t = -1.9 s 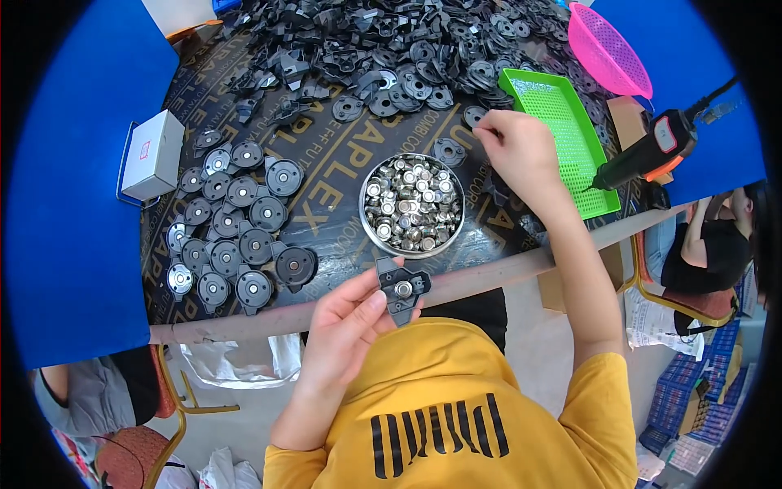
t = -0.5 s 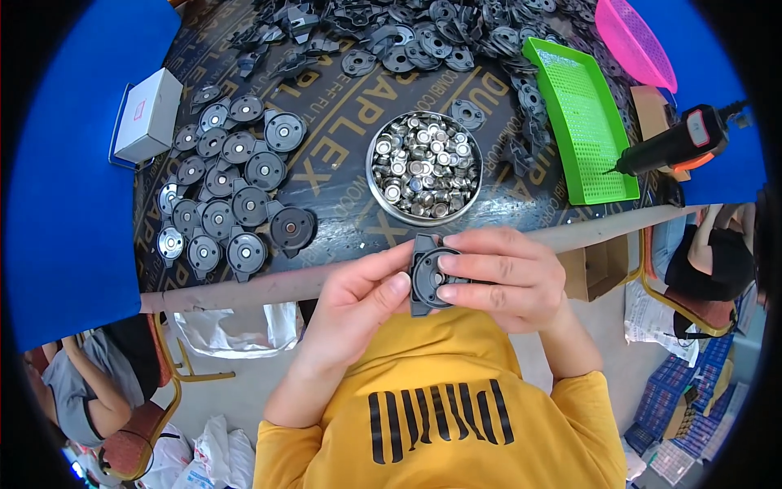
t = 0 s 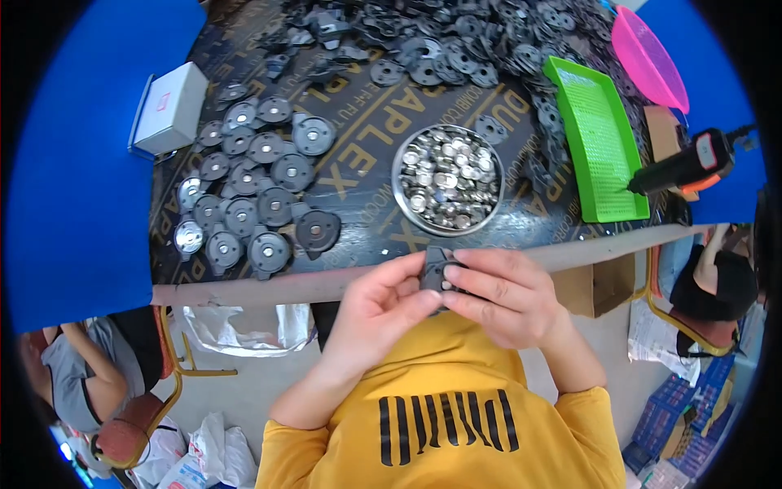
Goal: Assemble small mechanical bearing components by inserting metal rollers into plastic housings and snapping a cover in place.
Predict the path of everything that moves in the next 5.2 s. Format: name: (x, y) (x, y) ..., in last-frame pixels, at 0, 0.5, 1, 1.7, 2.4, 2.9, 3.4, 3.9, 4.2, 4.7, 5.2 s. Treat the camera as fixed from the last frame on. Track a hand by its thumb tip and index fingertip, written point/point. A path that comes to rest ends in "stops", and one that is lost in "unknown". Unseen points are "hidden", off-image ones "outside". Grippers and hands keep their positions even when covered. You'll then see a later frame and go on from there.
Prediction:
silver metal roller: (446, 285) (154, 238) hidden hidden hidden hidden hidden hidden hidden hidden hidden
round black plastic cover: (444, 281) (155, 237) (196, 239) stops
black winged plastic housing: hidden hidden hidden hidden (328, 59) (370, 120) (419, 299) (418, 279) (429, 258) (439, 273) (437, 274)
silver metal roller: hidden hidden hidden hidden hidden hidden hidden hidden (454, 206) (449, 269) (445, 276)
round black plastic cover: (490, 128) (490, 128) (490, 128) (508, 139) stops
left hand: (429, 293)/(433, 249) (149, 238)/(134, 219) (173, 206)/(167, 188) (338, 63)/(337, 54) (332, 63)/(309, 49) (392, 130)/(390, 93) (421, 312)/(419, 256) (423, 294)/(417, 238) (410, 263)/(423, 225) (425, 282)/(437, 230) (423, 284)/(434, 234)
right hand: (470, 305)/(453, 296) (530, 257)/(529, 245) (516, 145)/(506, 121) (509, 155)/(507, 123) (508, 149)/(509, 115) (509, 150)/(509, 120) (464, 180)/(461, 172) (439, 175)/(440, 167) (466, 208)/(470, 200) (463, 290)/(463, 273) (466, 300)/(463, 281)

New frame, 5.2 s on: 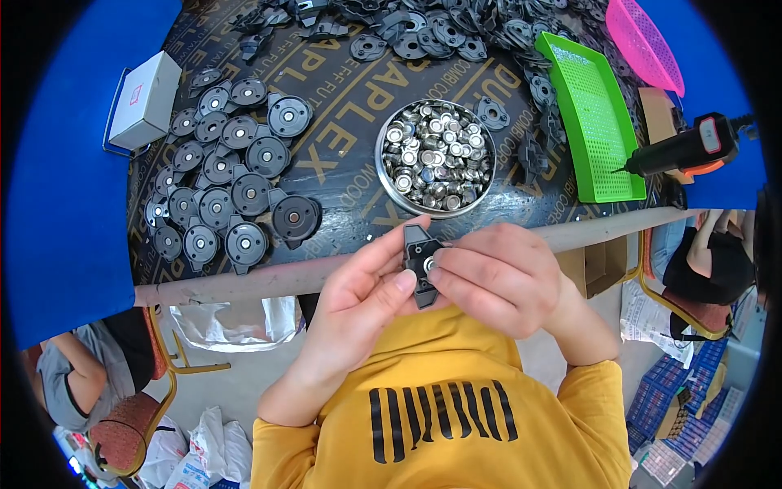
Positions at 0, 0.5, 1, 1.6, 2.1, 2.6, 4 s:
black winged plastic housing: (423, 263) (416, 260) (419, 249) (420, 256) (384, 272) hidden hidden
silver metal roller: (431, 264) (419, 261) (422, 249) (438, 265) (400, 290) (158, 269) hidden
round black plastic cover: (492, 114) (498, 111) (522, 181) (437, 265) (401, 290) (158, 269) hidden
black winged plastic housing: hidden hidden hidden hidden hidden (321, 27) (350, 27)
left hand: (408, 274)/(418, 219) (396, 267)/(405, 216) (397, 260)/(408, 209) (409, 273)/(423, 222) (377, 285)/(385, 245) (148, 273)/(129, 257) (336, 36)/(356, 16)
right hand: (455, 289)/(451, 270) (499, 119)/(501, 96) (512, 160)/(504, 135) (460, 301)/(445, 282) (458, 317)/(439, 312) (494, 256)/(482, 240) (526, 469)/outside

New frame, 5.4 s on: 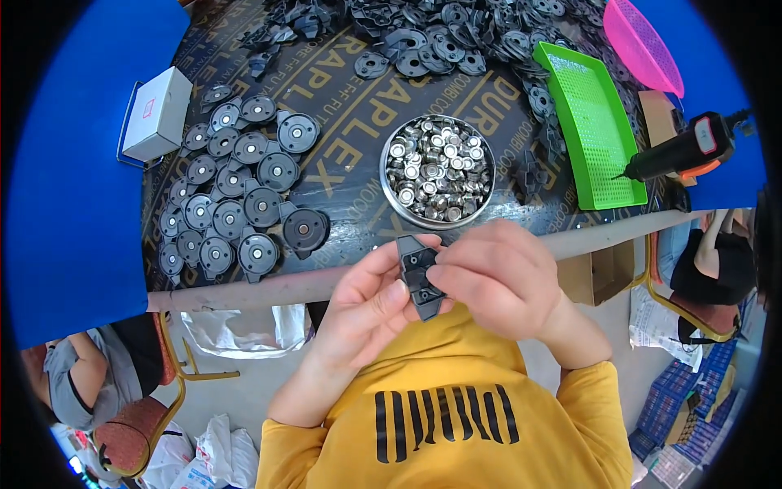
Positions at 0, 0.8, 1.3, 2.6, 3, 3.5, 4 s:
black winged plastic housing: (420, 276) (417, 270) hidden (422, 271) (423, 265) (419, 247) (418, 252)
silver metal roller: hidden (418, 270) hidden (424, 272) (427, 266) (430, 263) (433, 260)
round black plastic cover: (370, 65) (370, 65) (363, 77) (422, 89) (458, 84) (447, 259) (435, 260)
right hand: (447, 280)/(445, 266) (420, 92)/(399, 80) (387, 81)/(364, 82) (420, 103)/(421, 82) (460, 81)/(453, 69) (456, 244)/(459, 233) (446, 248)/(450, 235)

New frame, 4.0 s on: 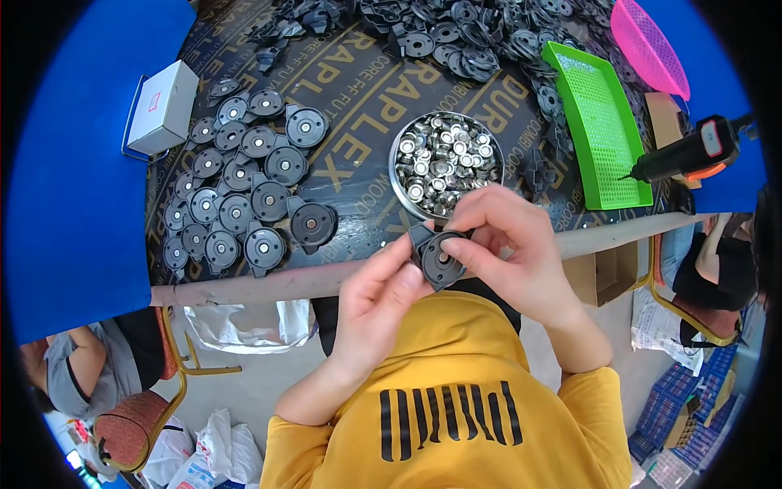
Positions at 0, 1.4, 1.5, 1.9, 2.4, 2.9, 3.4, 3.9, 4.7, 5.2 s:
silver metal roller: (442, 257) (321, 173) stops
round black plastic cover: (444, 257) (322, 175) stops
black winged plastic housing: hidden hidden hidden (407, 30) (422, 279) (421, 262) (426, 263) (431, 270) (426, 264) (424, 265)
silver metal roller: hidden hidden hidden hidden hidden hidden hidden (441, 266) (427, 265) (424, 267)
left hand: (418, 271)/(420, 220) (408, 266)/(420, 257) (408, 265)/(419, 256) (414, 266)/(421, 256) (403, 269)/(430, 239) (404, 260)/(422, 223) (403, 261)/(429, 226) (416, 272)/(437, 235) (406, 264)/(427, 224) (402, 264)/(424, 227)
right hand: (454, 245)/(458, 232) (332, 158)/(335, 146) (328, 157)/(333, 144) (407, 37)/(408, 18) (458, 286)/(446, 278) (450, 167)/(449, 162) (455, 243)/(452, 230) (464, 285)/(459, 268) (539, 159)/(531, 146) (506, 75)/(494, 60)

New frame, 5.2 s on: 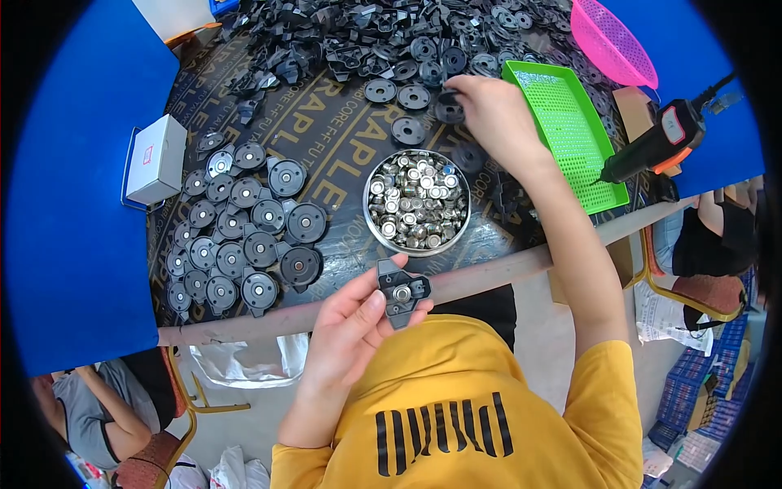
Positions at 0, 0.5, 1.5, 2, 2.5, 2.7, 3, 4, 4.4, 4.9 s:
black winged plastic housing: (402, 292) (409, 288) (423, 298) (422, 297) (417, 292) (419, 294) (421, 295) (414, 288) hidden hidden
silver metal roller: (402, 293) (409, 290) (416, 298) (421, 296) (421, 299) (423, 303) (425, 303) (415, 300) (363, 246) (311, 190)
round black plastic cover: (450, 108) (436, 302) (450, 365) (450, 312) (429, 302) (432, 305) (434, 305) (422, 301) (377, 204) (270, 150)
left hand: (380, 293)/(400, 257) (385, 298)/(398, 257) (391, 308)/(407, 269) (394, 309)/(412, 268) (397, 313)/(405, 272) (401, 317)/(413, 273) (404, 316)/(415, 274) (415, 321)/(412, 268) (391, 291)/(371, 243) (402, 286)/(404, 270)
right hand: (466, 100)/(454, 87) (444, 275)/(443, 267) (460, 354)/(463, 351) (463, 287)/(465, 281) (435, 280)/(441, 275) (435, 285)/(440, 276) (438, 285)/(442, 276) (431, 283)/(436, 273) (396, 206)/(396, 182) (277, 134)/(283, 119)

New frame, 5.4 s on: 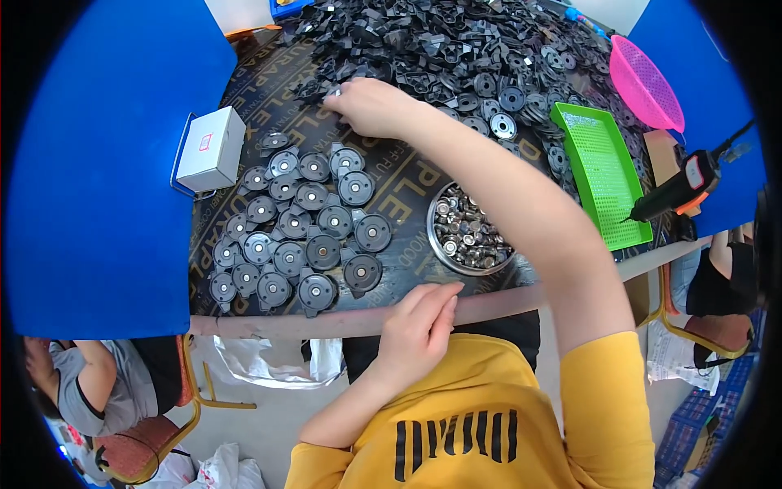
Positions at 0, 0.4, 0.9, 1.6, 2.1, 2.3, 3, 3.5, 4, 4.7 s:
black winged plastic housing: (335, 97) (463, 300) (438, 299) (437, 300) (440, 294) (440, 294) (440, 293) (440, 293) (449, 290) (464, 313)
silver metal roller: hidden hidden hidden hidden hidden hidden hidden hidden (480, 269) (473, 307)
left hand: (451, 304)/(456, 288) (437, 302)/(460, 269) (435, 293)/(445, 276) (434, 293)/(446, 284) (424, 289)/(445, 272) (424, 289)/(444, 271) (422, 291)/(444, 268) (421, 290)/(444, 269) (429, 291)/(449, 264) (450, 316)/(468, 282)
right hand: (345, 118)/(329, 110) (479, 310)/(477, 293) (477, 220)/(473, 211) (501, 248)/(477, 235) (473, 215)/(474, 208) (471, 214)/(474, 209) (480, 212)/(481, 207) (480, 223)/(483, 218) (492, 270)/(495, 261) (493, 324)/(489, 310)

